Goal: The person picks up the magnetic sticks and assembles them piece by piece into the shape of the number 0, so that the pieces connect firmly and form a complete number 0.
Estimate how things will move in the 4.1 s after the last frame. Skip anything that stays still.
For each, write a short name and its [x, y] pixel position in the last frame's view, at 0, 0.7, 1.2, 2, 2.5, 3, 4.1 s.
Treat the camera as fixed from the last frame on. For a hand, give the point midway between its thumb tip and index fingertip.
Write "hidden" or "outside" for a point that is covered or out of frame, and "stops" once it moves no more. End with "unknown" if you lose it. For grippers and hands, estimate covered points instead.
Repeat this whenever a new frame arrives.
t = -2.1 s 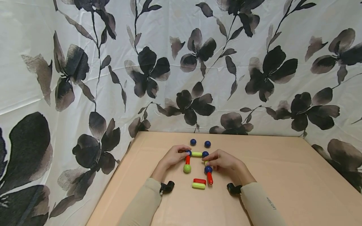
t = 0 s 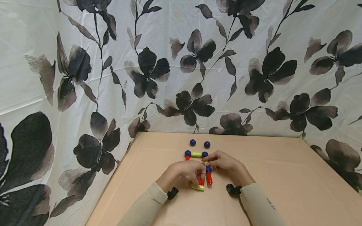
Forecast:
red magnetic stick: [201, 182] [197, 166] [190, 170] [189, 174] stops
left hand: [200, 185] [196, 172] [191, 176] [189, 183] [194, 164] [189, 153] [188, 154]
right hand: [204, 164] [204, 164] [204, 165] [204, 165] [203, 164] [203, 165] [207, 156]

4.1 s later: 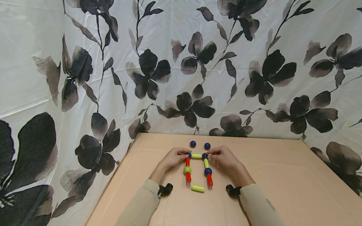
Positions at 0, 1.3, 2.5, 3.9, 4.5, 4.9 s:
blue magnetic ball: [207, 146] [207, 146] [211, 151] [211, 183] [211, 188] [212, 188]
right hand: [207, 157] [203, 146] [207, 152] [209, 186] [209, 193] [209, 194]

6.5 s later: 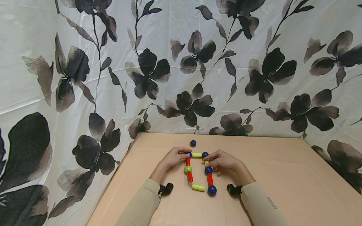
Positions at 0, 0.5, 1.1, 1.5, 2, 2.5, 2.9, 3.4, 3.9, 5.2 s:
blue magnetic ball: [193, 143] [193, 143] [193, 143] [193, 143] [193, 145] [192, 146] [192, 146] [194, 159] [197, 175] [192, 185]
left hand: [189, 154] [190, 143] [194, 142] [195, 143] [196, 146] [196, 148] [194, 146] [195, 159] [198, 176] [192, 188]

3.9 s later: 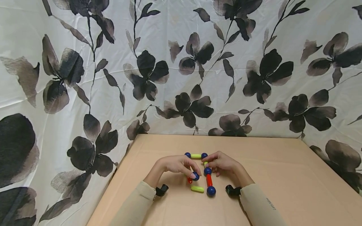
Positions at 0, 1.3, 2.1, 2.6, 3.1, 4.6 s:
blue magnetic ball: [195, 176] [190, 187] [183, 191] [187, 190] stops
left hand: [196, 177] [190, 190] [187, 189] [198, 190] [200, 196] [193, 169]

